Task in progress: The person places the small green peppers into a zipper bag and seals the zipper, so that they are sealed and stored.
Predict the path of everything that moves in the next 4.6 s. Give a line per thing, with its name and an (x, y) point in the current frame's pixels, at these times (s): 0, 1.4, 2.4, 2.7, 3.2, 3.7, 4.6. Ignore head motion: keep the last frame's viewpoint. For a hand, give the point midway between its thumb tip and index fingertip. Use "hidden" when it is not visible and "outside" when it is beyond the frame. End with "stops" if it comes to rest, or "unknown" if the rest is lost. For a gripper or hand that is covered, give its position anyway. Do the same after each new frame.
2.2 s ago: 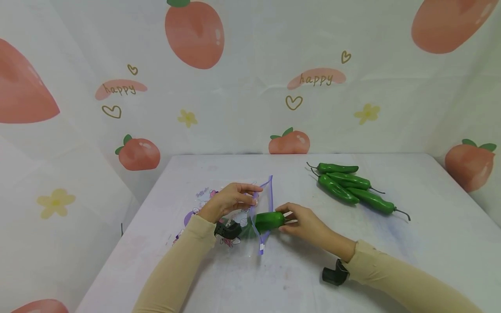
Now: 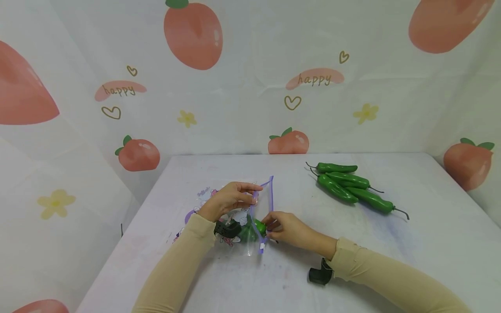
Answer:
right hand: (263, 232) (288, 194) (333, 175) (336, 176) (332, 181) (329, 181) (327, 186)

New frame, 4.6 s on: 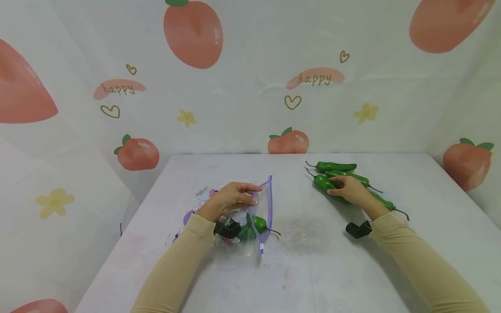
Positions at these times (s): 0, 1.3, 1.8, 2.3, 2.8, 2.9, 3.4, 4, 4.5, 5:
green pepper: (331, 189) (330, 189) (328, 186) (322, 187) (318, 191) (317, 191) (312, 200) (302, 211) (295, 220) (292, 224)
right hand: (327, 185) (326, 186) (325, 183) (319, 184) (315, 188) (315, 189) (310, 197) (299, 210) (291, 219) (286, 224)

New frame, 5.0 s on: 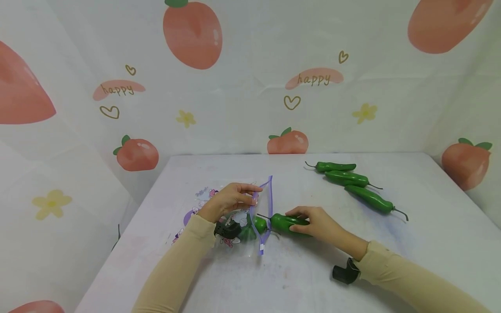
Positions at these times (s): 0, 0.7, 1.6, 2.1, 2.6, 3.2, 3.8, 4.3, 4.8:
green pepper: (291, 224) (287, 225) (279, 227) (274, 226) (268, 223) (259, 224) (250, 225) stops
right hand: (286, 224) (286, 229) (283, 230) (282, 228) (276, 226) (267, 230) (264, 237) (264, 236) (275, 212)

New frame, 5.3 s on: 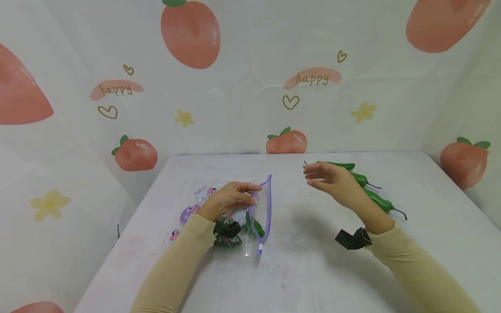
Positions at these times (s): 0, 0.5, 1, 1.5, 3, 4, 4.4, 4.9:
green pepper: (373, 198) (373, 198) (373, 198) (369, 198) (368, 197) (362, 191) (357, 187) (349, 185)
right hand: (305, 178) (336, 165) (355, 168) (362, 186) (369, 198) (364, 194) (359, 189) (352, 188)

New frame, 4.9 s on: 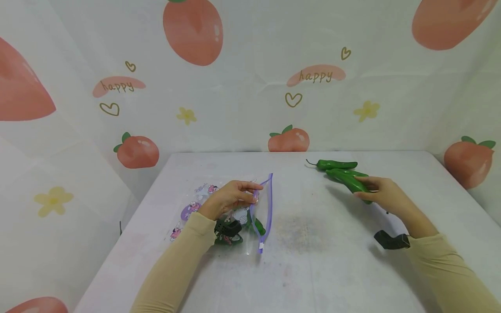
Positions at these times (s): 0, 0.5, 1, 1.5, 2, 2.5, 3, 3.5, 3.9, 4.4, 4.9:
green pepper: (352, 183) (345, 186) (334, 191) (325, 193) (316, 197) (305, 204) (296, 214) (287, 225) (284, 229) (281, 231) (277, 232)
right hand: (354, 187) (345, 190) (336, 195) (328, 198) (318, 202) (308, 208) (296, 219) (288, 230) (286, 233) stops

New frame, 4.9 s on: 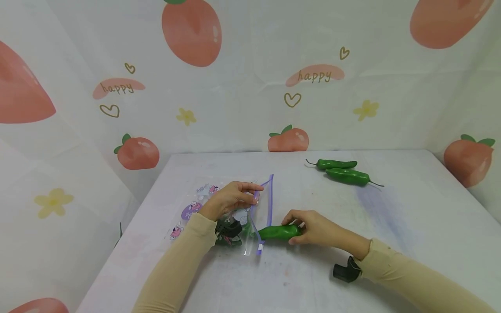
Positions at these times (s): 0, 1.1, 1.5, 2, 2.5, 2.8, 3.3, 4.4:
green pepper: (277, 232) (262, 225) (259, 226) (257, 224) stops
right hand: (284, 237) (276, 223) (270, 221) (264, 217) (259, 216) (259, 216) (259, 217) (262, 210)

